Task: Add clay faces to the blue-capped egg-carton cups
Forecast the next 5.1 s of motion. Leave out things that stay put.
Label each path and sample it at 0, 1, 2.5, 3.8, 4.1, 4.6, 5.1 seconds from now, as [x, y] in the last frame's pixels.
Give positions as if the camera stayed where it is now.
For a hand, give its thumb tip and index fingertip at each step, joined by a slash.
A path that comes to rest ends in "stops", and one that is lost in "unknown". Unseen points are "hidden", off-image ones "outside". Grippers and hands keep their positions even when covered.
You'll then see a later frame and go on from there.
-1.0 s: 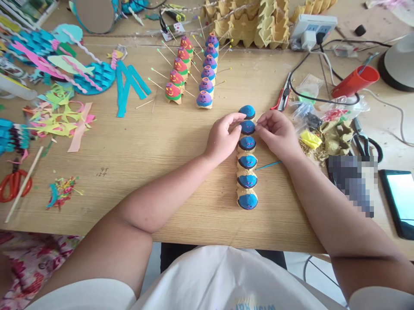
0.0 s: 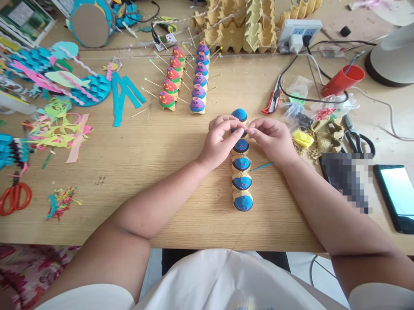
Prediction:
purple clay in clear wrapper: hidden [253, 129] hidden [257, 131] [255, 130] [255, 126] [269, 125]
left hand: [244, 128]/[244, 129] [243, 131]/[241, 135] [251, 139]/[245, 132] [229, 121]/[227, 118] [232, 121]/[228, 119] [250, 136]/[249, 127] [249, 136]/[248, 133]
right hand: [245, 130]/[247, 132] [263, 111]/[258, 128] [305, 96]/[251, 101] [263, 111]/[258, 126] [258, 113]/[259, 128] [259, 118]/[256, 145] [254, 129]/[250, 149]

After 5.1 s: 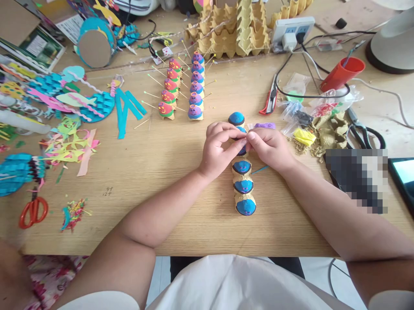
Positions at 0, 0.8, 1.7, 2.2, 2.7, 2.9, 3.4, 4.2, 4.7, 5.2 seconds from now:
purple clay in clear wrapper: [264, 127] hidden [251, 129] [251, 129] [257, 131] hidden hidden hidden [274, 124] hidden
left hand: [246, 139]/[246, 136] [244, 137]/[245, 132] [237, 132]/[239, 128] [244, 137]/[245, 131] [244, 137]/[244, 136] [243, 135]/[243, 133] [245, 138]/[246, 135] [247, 139]/[245, 136] [246, 139]/[244, 136] [243, 137]/[243, 136]
right hand: [249, 133]/[248, 152] [243, 135]/[243, 141] [254, 120]/[254, 139] [253, 120]/[251, 143] [249, 128]/[246, 146] [244, 134]/[245, 139] stops

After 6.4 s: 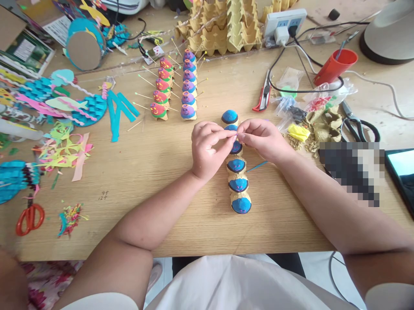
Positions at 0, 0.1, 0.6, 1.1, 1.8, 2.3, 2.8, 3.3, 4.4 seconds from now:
egg-carton strip with blue clay caps: [236, 160] [236, 160] [236, 160] [236, 160] [236, 160] [236, 160] [236, 160] [236, 160] [236, 177]
left hand: [234, 134]/[235, 133] [234, 135]/[236, 133] [233, 135]/[237, 132] [233, 135]/[237, 131] [234, 135]/[237, 131] [234, 135]/[236, 130] [235, 134]/[235, 134] [224, 122]/[221, 122] [227, 132]/[229, 129]
right hand: [235, 136]/[238, 136] [235, 136]/[238, 136] [236, 134]/[239, 133] [236, 136]/[238, 133] [236, 134]/[242, 134] [236, 131]/[241, 134] [235, 132]/[238, 137] [237, 122]/[240, 126] [233, 126]/[238, 130]

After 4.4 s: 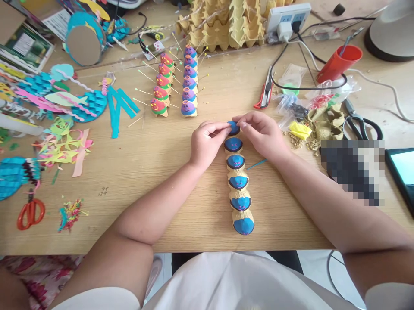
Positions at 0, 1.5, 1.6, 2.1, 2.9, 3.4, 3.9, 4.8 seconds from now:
left hand: [228, 129]/[230, 126] [221, 130]/[225, 126] [219, 132]/[226, 129] [221, 129]/[225, 124] [229, 134]/[235, 122] stops
right hand: [234, 122]/[239, 127] [234, 123]/[238, 128] [235, 123]/[238, 128] [235, 123]/[239, 126] [232, 131]/[239, 124] stops

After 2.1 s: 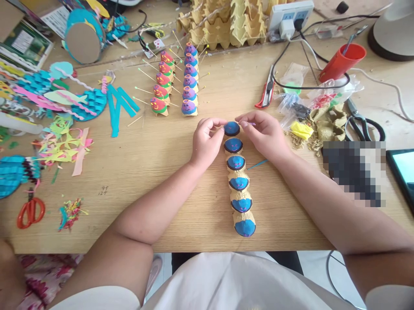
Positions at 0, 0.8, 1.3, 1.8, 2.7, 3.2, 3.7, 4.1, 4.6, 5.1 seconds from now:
left hand: [221, 129]/[226, 124] [230, 134]/[236, 121] [231, 133]/[238, 121] [231, 133]/[238, 122] [233, 133]/[238, 121] stops
right hand: [236, 122]/[240, 126] [233, 130]/[240, 124] stops

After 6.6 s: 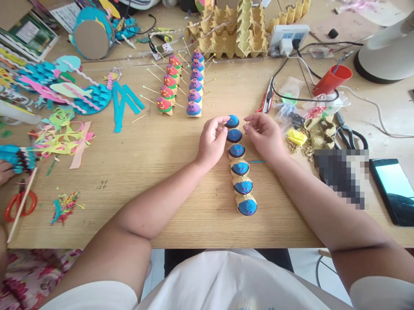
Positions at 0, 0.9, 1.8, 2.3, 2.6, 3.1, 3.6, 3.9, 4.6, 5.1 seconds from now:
left hand: [228, 125]/[228, 119] [228, 124]/[229, 120] [235, 126]/[233, 131] [227, 121]/[230, 126] [226, 122]/[228, 126] [227, 123]/[230, 126] [233, 126]/[234, 128] [242, 133]/[240, 129] [236, 129]/[236, 128] [234, 130]/[239, 127]
right hand: [242, 126]/[244, 122] [241, 125]/[246, 120] [236, 132]/[235, 134] [251, 118]/[247, 137] [246, 120]/[246, 127] [246, 122]/[247, 129] [248, 118]/[244, 134] [244, 123]/[243, 141] [241, 129]/[240, 133] [244, 124]/[245, 129]

